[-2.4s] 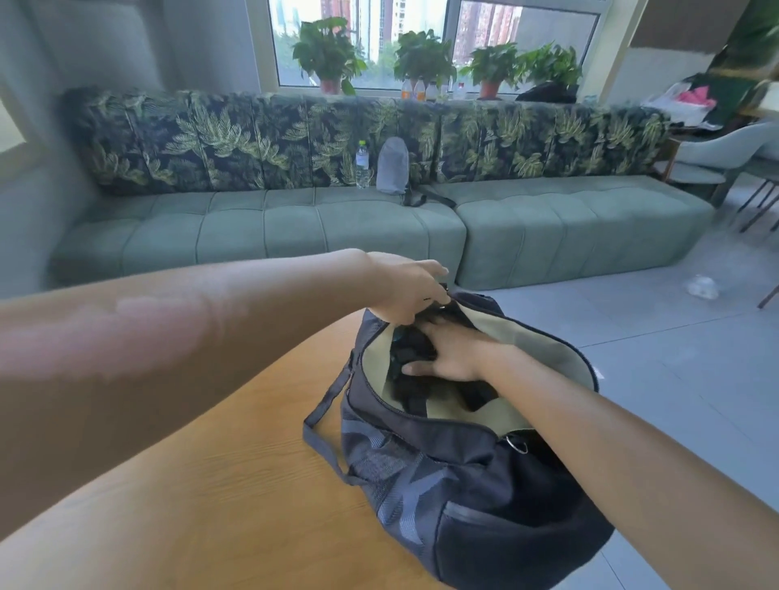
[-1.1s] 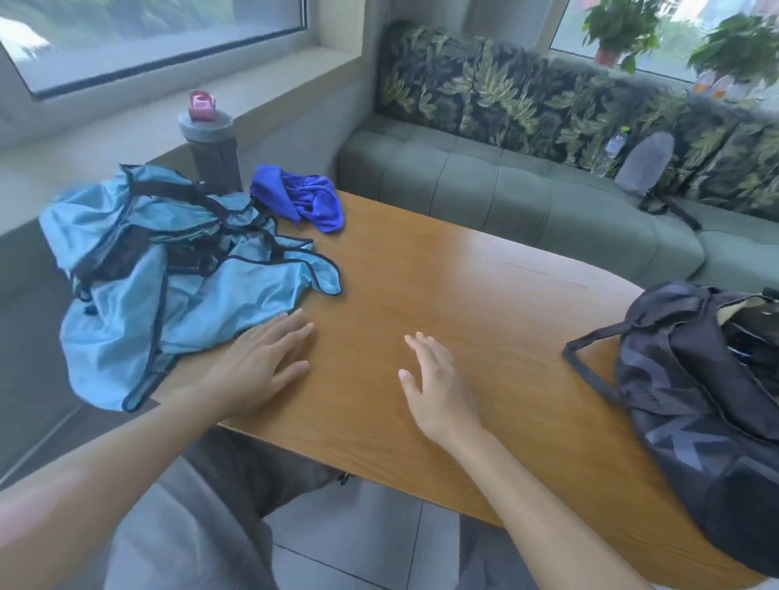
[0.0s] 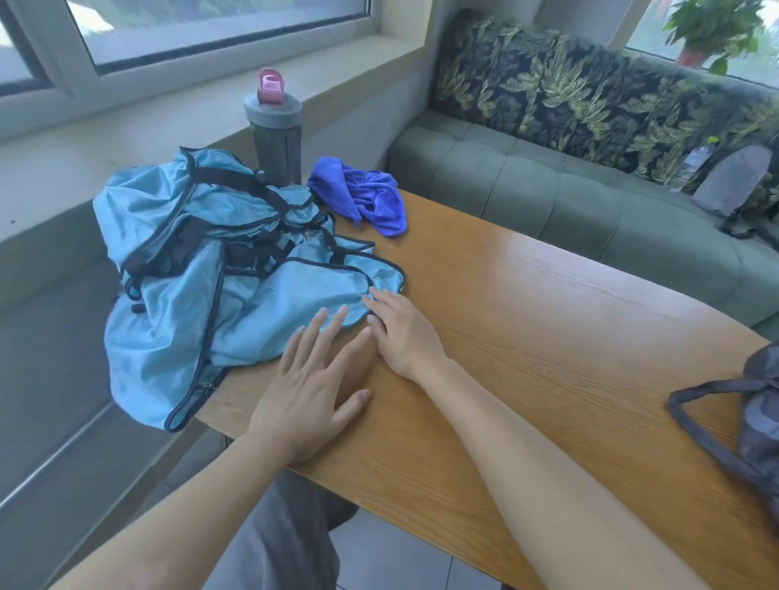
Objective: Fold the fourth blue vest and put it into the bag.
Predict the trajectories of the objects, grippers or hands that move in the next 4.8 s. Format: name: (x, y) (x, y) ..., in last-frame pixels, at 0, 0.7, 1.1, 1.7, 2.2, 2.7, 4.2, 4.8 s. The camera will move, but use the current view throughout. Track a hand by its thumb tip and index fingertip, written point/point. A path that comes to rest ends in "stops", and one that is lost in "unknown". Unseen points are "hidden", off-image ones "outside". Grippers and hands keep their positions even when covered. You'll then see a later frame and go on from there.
light blue vest with black trim: (304, 292) (442, 331) (467, 336) (445, 335) (472, 337) (506, 354) (597, 343) (726, 242)
light blue vest with black trim: (177, 262) (177, 262) (177, 262) (224, 289) (207, 302) (212, 280) hidden hidden
left hand: (369, 386)/(368, 325) (359, 384)/(343, 312) (401, 390)/(415, 319) (309, 347)/(326, 248) (337, 353)/(355, 268) (358, 334)/(370, 261) (521, 242)/(507, 252) outside
right hand: (374, 315)/(368, 298) (557, 381)/(562, 372) (417, 382)/(417, 335) (498, 402)/(490, 383) (470, 363)/(491, 326) (590, 412)/(578, 426) outside outside

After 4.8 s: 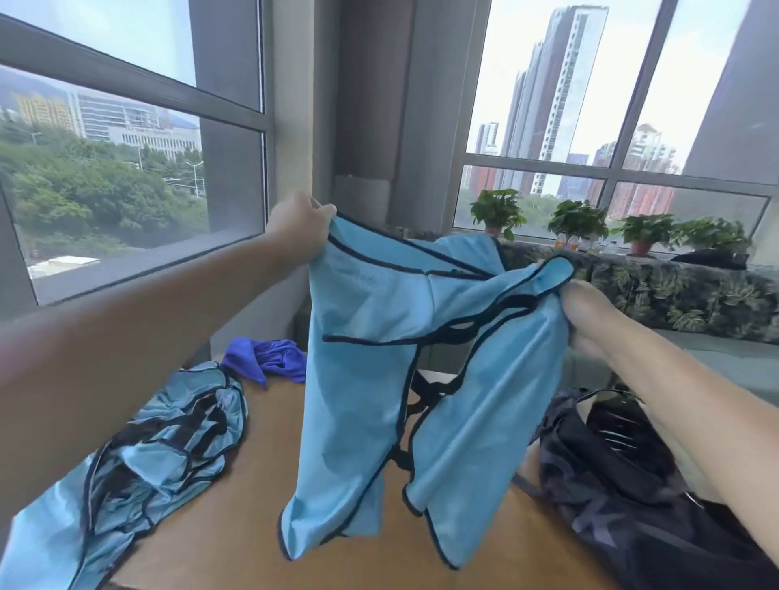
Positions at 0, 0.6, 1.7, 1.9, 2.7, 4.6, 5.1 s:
light blue vest with black trim: (426, 353) (401, 503) (386, 500) (392, 504) (393, 512) (444, 394) (429, 420)
left hand: (327, 207)/(325, 220) (299, 483)/(289, 488) (333, 551)/(342, 572) (343, 479)/(336, 516) (371, 443)/(353, 459) unknown
right hand: (537, 291)/(523, 294) (474, 497)/(463, 492) (427, 479)/(441, 495) (411, 469)/(421, 519) (450, 473)/(431, 466) (678, 153)/(643, 134) outside/(774, 170)

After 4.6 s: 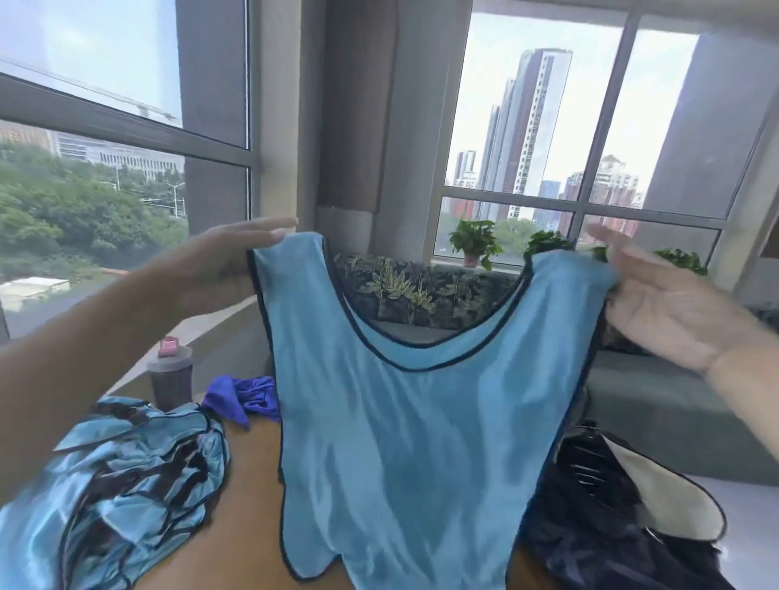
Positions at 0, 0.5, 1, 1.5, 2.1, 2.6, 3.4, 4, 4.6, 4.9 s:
light blue vest with black trim: (420, 444) (405, 489) outside outside outside outside outside outside outside outside
right hand: (607, 245)/(582, 223) (713, 311)/(677, 269) outside/(773, 350) outside outside (711, 489)/(728, 512) (514, 485)/(519, 490) (460, 507)/(462, 506) (466, 535)/(465, 529) (445, 529)/(452, 507)

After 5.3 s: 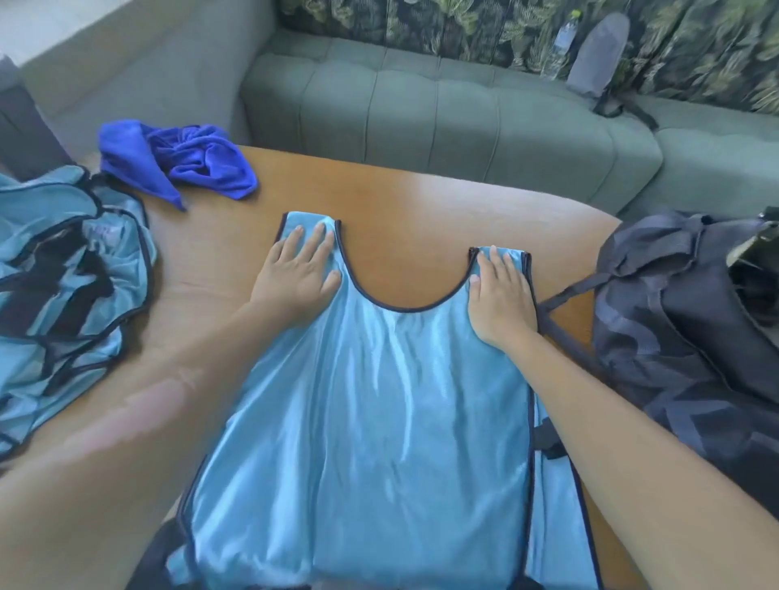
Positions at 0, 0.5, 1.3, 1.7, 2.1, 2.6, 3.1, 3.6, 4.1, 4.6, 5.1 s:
light blue vest with black trim: (383, 432) (384, 349) (389, 366) (396, 377) (393, 377) (396, 381) (396, 386) (392, 392) (391, 390) (383, 390) (385, 394)
left hand: (335, 269)/(326, 235) (341, 198)/(334, 172) (361, 320)/(350, 279) (361, 322)/(350, 279) (378, 396)/(372, 337) (362, 425)/(360, 364) (225, 455)/(223, 430) (221, 484)/(186, 500) (215, 431)/(218, 429) (192, 453)/(189, 456) (254, 458)/(223, 479)
right hand: (477, 275)/(485, 252) (469, 205)/(476, 189) (430, 332)/(452, 293) (498, 343)/(534, 310) (448, 447)/(461, 378) (519, 477)/(547, 418) (532, 459)/(546, 486) (540, 472)/(548, 491) (537, 474)/(546, 496) (538, 474)/(545, 494) (546, 490)/(562, 476)

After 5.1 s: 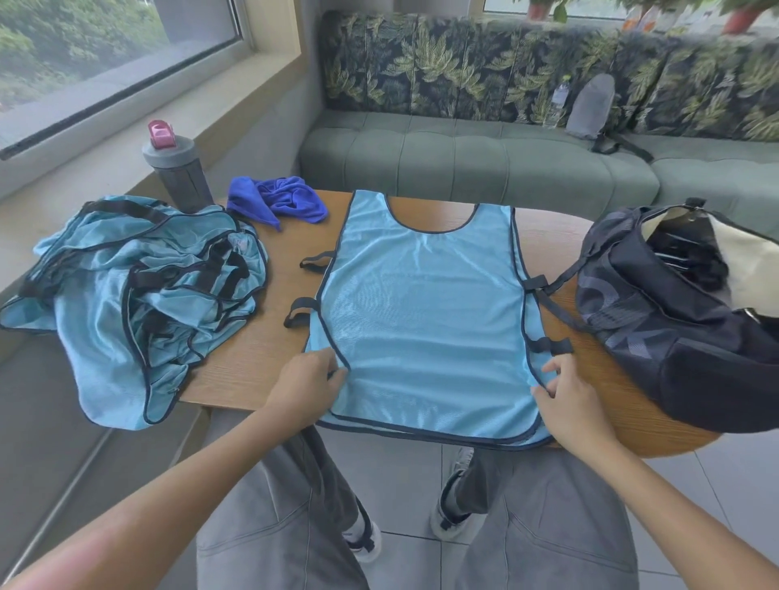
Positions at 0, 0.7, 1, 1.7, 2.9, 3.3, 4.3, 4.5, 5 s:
light blue vest with black trim: (426, 322) (429, 327) (425, 324) (418, 327) (398, 366) (397, 376) (396, 315) (397, 325) (396, 332)
left hand: (344, 365)/(326, 376) (362, 364)/(368, 336) (343, 365)/(350, 329) (302, 425)/(319, 385) (261, 350)/(253, 367) (250, 347)/(247, 363) (313, 232)/(304, 237) (321, 244)/(311, 249) (329, 258)/(329, 240)
right hand: (539, 386)/(548, 374) (496, 346)/(503, 321) (507, 330)/(521, 305) (508, 453)/(500, 410) (568, 392)/(558, 399) (583, 385)/(579, 386) (501, 257)/(502, 265) (494, 275)/(498, 280) (488, 274)/(491, 263)

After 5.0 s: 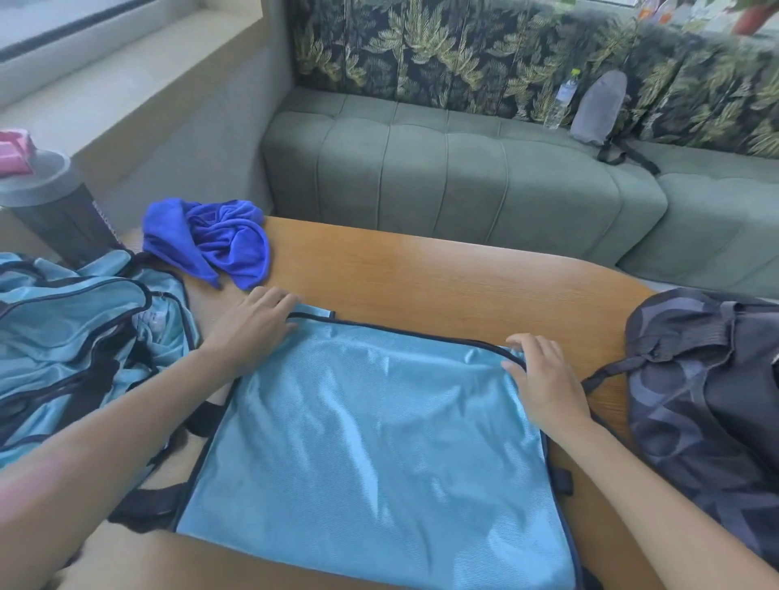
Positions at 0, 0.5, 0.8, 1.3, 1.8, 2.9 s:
light blue vest with black trim: (383, 448) (398, 409) (421, 295) (417, 340) (401, 440) (390, 454)
left hand: (290, 329)/(292, 303) (267, 268)/(254, 274) (244, 163)/(244, 172) (230, 364)/(234, 348) (230, 491)/(241, 475) (261, 501)/(248, 522)
right hand: (508, 363)/(512, 346) (547, 319)/(554, 326) (617, 202)/(614, 215) (599, 397)/(590, 370) (545, 562)/(538, 517) (564, 489)/(546, 475)

